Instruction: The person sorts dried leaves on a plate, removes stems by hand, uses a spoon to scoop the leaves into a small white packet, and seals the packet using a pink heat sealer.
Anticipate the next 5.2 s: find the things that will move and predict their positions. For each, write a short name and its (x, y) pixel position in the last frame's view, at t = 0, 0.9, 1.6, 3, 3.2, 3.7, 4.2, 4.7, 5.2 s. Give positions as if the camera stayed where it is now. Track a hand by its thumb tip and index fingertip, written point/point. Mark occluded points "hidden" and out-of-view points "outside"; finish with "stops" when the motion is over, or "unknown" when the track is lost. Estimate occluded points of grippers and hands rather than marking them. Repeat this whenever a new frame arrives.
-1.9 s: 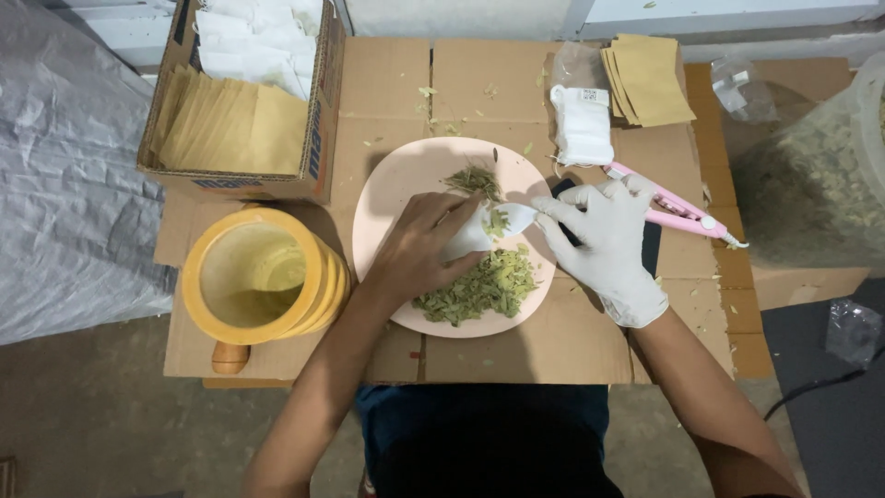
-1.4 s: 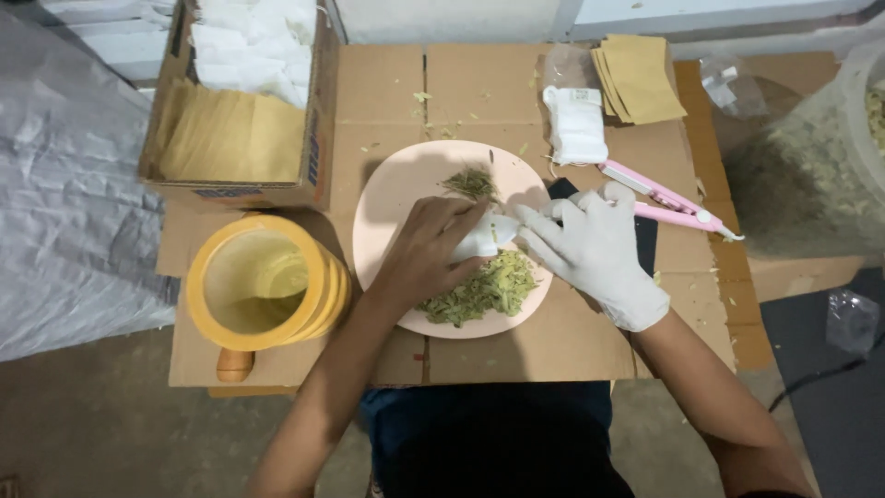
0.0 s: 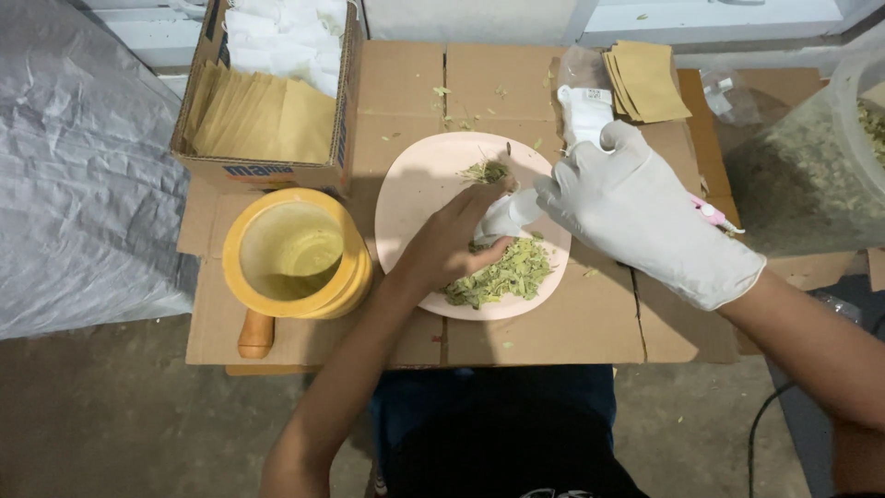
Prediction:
small white tea packet: (495, 223) (481, 194) (496, 203) (494, 207) (493, 206) (492, 205) (497, 205) (493, 212) (490, 217)
white plastic spoon: (526, 206) (533, 190) (522, 212) (521, 216) (520, 216) (538, 197) (544, 184) (521, 191) (521, 194)
left hand: (506, 243)/(510, 185) (488, 210)/(487, 164) (500, 222)/(507, 174) (498, 229)/(496, 163) (499, 230)/(495, 163) (499, 227)/(494, 162) (506, 229)/(496, 160) stops
right hand: (568, 182)/(578, 192) (548, 184)/(553, 178) (538, 207)/(548, 205) (536, 210)/(545, 210) (537, 210)/(545, 207) (557, 192)/(564, 192) (563, 177)/(574, 179) (542, 177)/(564, 183) (545, 173)/(568, 175)

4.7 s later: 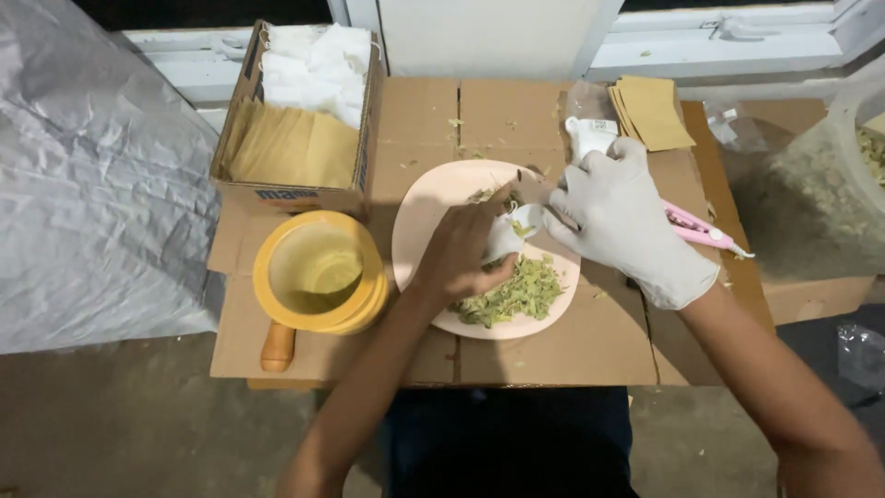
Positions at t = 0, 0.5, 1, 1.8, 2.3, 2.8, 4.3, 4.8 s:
small white tea packet: (503, 238) (500, 243) (500, 239) (511, 240) (509, 252) (508, 239) (486, 215) (501, 229)
white plastic spoon: (530, 219) (530, 221) (530, 224) (529, 222) (528, 235) (529, 223) (525, 230) (525, 244)
left hand: (516, 259)/(509, 190) (516, 259)/(507, 190) (516, 259)/(505, 186) (527, 269)/(518, 191) (524, 277)/(518, 195) (521, 255)/(507, 190) (490, 228)/(486, 188) (504, 247)/(504, 199)
right hand: (550, 206)/(571, 212) (552, 202)/(575, 204) (550, 207)/(570, 206) (535, 216)/(557, 219) (534, 230)/(562, 231) (536, 214)/(548, 205) (548, 222)/(558, 222) (541, 233)/(549, 232)

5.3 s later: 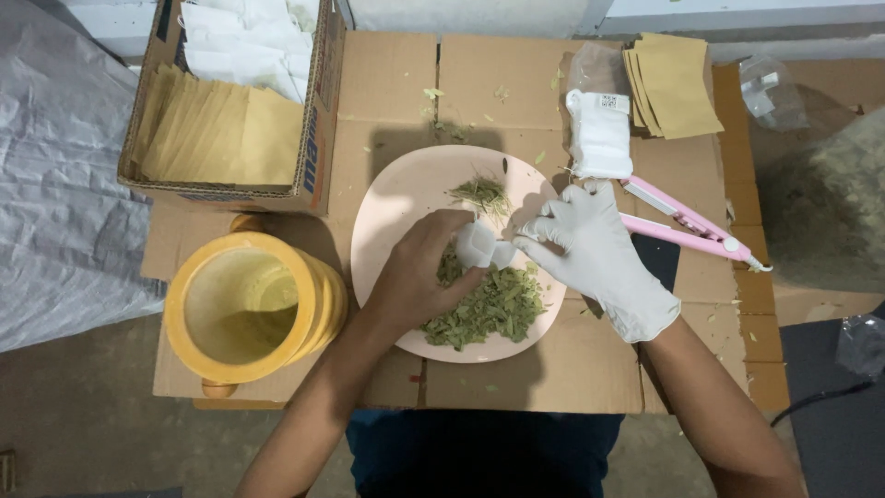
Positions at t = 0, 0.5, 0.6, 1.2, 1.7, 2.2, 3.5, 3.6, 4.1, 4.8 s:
small white tea packet: (476, 245) (471, 241) (473, 244) (473, 243) (467, 231) (463, 232) (485, 259) (487, 261) (483, 257) (474, 243)
white plastic spoon: (505, 253) (503, 253) (505, 255) (509, 254) (512, 247) (539, 234) (520, 244) (519, 246) (519, 242) (511, 229)
left hand: (481, 266)/(474, 212) (475, 260)/(471, 212) (477, 260)/(472, 213) (480, 262)/(469, 211) (479, 256)/(463, 198) (477, 252)/(462, 197) (500, 278)/(498, 219) (502, 280)/(501, 221) (501, 275)/(494, 215) (493, 262)/(472, 197)
right hand: (523, 240)/(534, 241) (523, 241)/(532, 240) (525, 239)/(535, 240) (530, 238)/(541, 241) (532, 231)/(544, 236) (561, 217)/(569, 223) (538, 229)/(549, 235) (535, 230)/(548, 238) (547, 226)/(561, 232) (542, 216)/(553, 202)

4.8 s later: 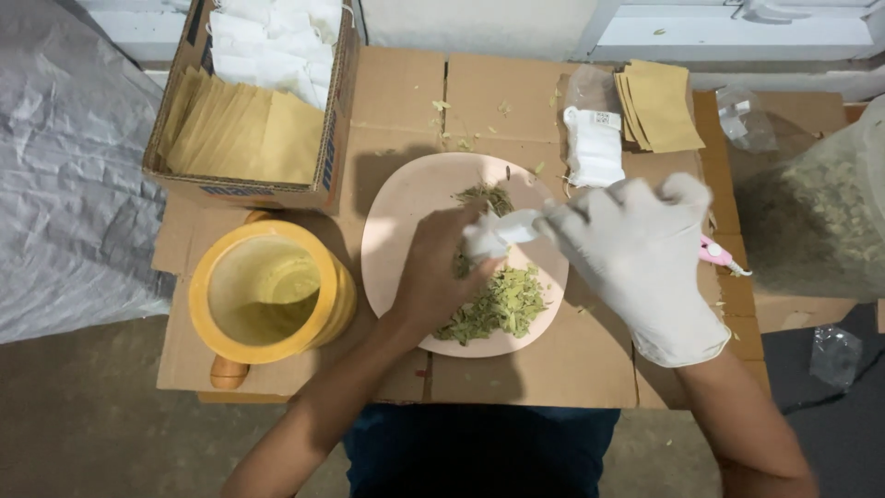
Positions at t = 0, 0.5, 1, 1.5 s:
small white tea packet: (484, 239) (454, 210) (450, 210) (447, 204)
white plastic spoon: (520, 225) (499, 207) (474, 238) (475, 235)
left hand: (501, 258)/(483, 197) (472, 225)/(444, 180) (464, 224)/(443, 182) (460, 218)/(443, 177)
right hand: (549, 213)/(559, 201) (524, 202)/(541, 205) (487, 229)/(487, 229) (492, 224)/(488, 237)

